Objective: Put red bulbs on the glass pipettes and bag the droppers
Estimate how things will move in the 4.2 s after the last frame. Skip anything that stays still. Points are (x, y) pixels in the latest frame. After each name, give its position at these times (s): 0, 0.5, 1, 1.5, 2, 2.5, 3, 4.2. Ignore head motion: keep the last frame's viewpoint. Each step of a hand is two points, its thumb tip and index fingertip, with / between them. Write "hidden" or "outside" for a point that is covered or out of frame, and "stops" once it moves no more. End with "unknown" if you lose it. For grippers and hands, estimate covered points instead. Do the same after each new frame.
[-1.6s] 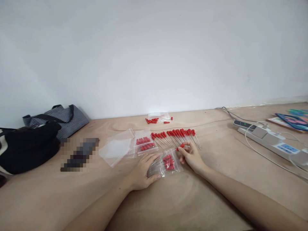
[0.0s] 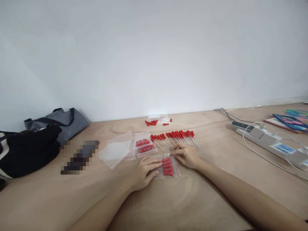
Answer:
clear zip bag of droppers: (165, 167) (168, 168) (168, 163) (165, 154) (166, 154) (167, 154) (165, 154) (164, 153)
left hand: (158, 172)/(164, 165) (156, 166)/(160, 164) (162, 169)/(163, 162) (158, 168)/(160, 170) (158, 166)/(161, 166) (160, 164)/(161, 165) (162, 164)/(162, 168) (158, 162)/(162, 162)
right hand: (176, 155)/(170, 155) (186, 169)/(181, 170) (183, 169)/(175, 168) (178, 163)/(171, 162) (178, 159)/(174, 159) (178, 161)/(176, 162) (175, 164)/(174, 164) (170, 161)/(168, 161)

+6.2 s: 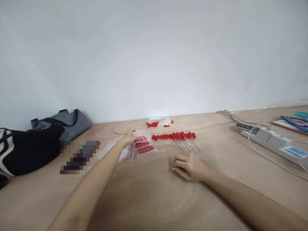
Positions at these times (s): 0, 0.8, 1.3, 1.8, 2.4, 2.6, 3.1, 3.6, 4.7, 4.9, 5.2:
clear zip bag: (115, 150) (114, 182) (138, 180) (141, 180) (154, 173) (155, 174) (155, 172) (157, 170) (162, 169) stops
glass dropper with red bulb: hidden hidden (163, 140) (161, 138) (182, 153) (183, 152) (181, 154) (172, 167) (161, 172) stops
left hand: (141, 136)/(138, 130) (116, 206)/(117, 186) (157, 197)/(161, 168) (159, 201)/(159, 164) (170, 188)/(166, 158) (170, 188)/(166, 158) (170, 188)/(167, 157) (174, 182)/(173, 156) (157, 181)/(160, 164) stops
right hand: (173, 170)/(175, 170) (173, 169)/(174, 169) (160, 141)/(161, 141) (164, 140)/(164, 140) (182, 148)/(187, 141) (182, 148)/(187, 141) (182, 148)/(186, 144) (176, 167)/(178, 163) (181, 144)/(181, 145) (177, 138)/(179, 139) (175, 138)/(176, 138)

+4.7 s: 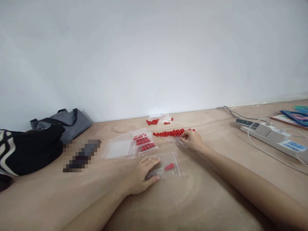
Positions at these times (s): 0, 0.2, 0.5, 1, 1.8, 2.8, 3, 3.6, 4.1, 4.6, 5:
glass dropper with red bulb: hidden hidden (180, 137) (188, 147) (166, 161) (161, 164) (161, 164) (161, 164) hidden hidden hidden
glass dropper with red bulb: hidden hidden hidden hidden hidden (185, 137) (184, 138) (185, 150) (171, 163) (162, 167) (162, 168)
right hand: (181, 141)/(181, 142) (177, 136)/(179, 136) (175, 135)/(177, 136) (188, 142)/(194, 132) (174, 158)/(174, 157) (179, 138)/(180, 138) (180, 134)/(181, 133) (184, 144)/(188, 136) (177, 163)/(178, 159) (171, 167)/(175, 167) (180, 138)/(179, 137)

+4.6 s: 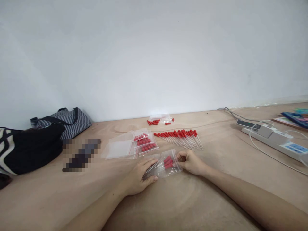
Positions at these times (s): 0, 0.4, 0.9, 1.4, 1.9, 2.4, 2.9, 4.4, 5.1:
glass dropper with red bulb: hidden (183, 138) (181, 136) (185, 152) (168, 169) (162, 169) (164, 170) (164, 170) hidden
glass dropper with red bulb: hidden hidden hidden hidden hidden hidden (191, 137) (177, 165) (164, 174)
right hand: (172, 168)/(176, 168) (181, 139)/(180, 138) (181, 134)/(180, 126) (186, 147)/(190, 142) (177, 168)/(173, 172) (174, 166)/(180, 170) (186, 134)/(188, 131) (180, 164)/(182, 162) (175, 175)/(174, 177)

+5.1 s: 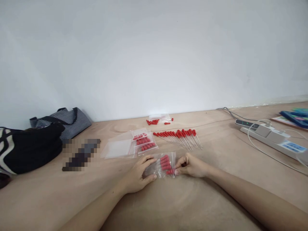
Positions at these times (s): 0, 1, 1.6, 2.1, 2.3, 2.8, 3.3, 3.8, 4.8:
clear zip bag: (160, 166) (164, 172) (177, 157) (170, 152) (170, 153) (170, 152) (169, 152) (170, 152) (168, 157)
left hand: (154, 176)/(158, 161) (158, 181)/(164, 165) (167, 168)/(169, 160) (163, 164)/(164, 166) (163, 164)/(164, 168) (161, 161)/(163, 162) (161, 161)/(161, 165) (165, 162)/(167, 164) (165, 162)/(164, 154)
right hand: (174, 174)/(173, 176) (181, 167)/(181, 159) (193, 176)/(184, 160) (180, 161)/(173, 156) (180, 162)/(176, 161) (182, 158)/(179, 157) (180, 159)/(180, 159) (176, 160)/(176, 161) (179, 165)/(180, 167)

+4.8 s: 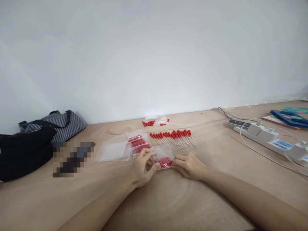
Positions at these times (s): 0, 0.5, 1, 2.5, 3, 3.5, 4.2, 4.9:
clear zip bag: (162, 158) (159, 175) (127, 135) stops
clear zip bag: (113, 151) (113, 151) (113, 151) (146, 175) (149, 174) (150, 174) (151, 173) (158, 171)
glass dropper with red bulb: hidden hidden hidden (168, 140) (177, 149) (177, 152) (169, 162) (162, 174)
left hand: (159, 164)/(159, 156) (157, 177)/(159, 165) (125, 131)/(126, 130) (162, 188)/(159, 164) (163, 187)/(162, 163) (164, 185)/(163, 163) (165, 186)/(164, 162) (173, 181)/(173, 158)
right hand: (173, 167)/(174, 168) (177, 172)/(177, 170) (175, 165)/(178, 167) (162, 141)/(163, 137) (175, 144)/(178, 130) (175, 149)/(181, 140) (173, 153)/(174, 150) (171, 170)/(174, 162)

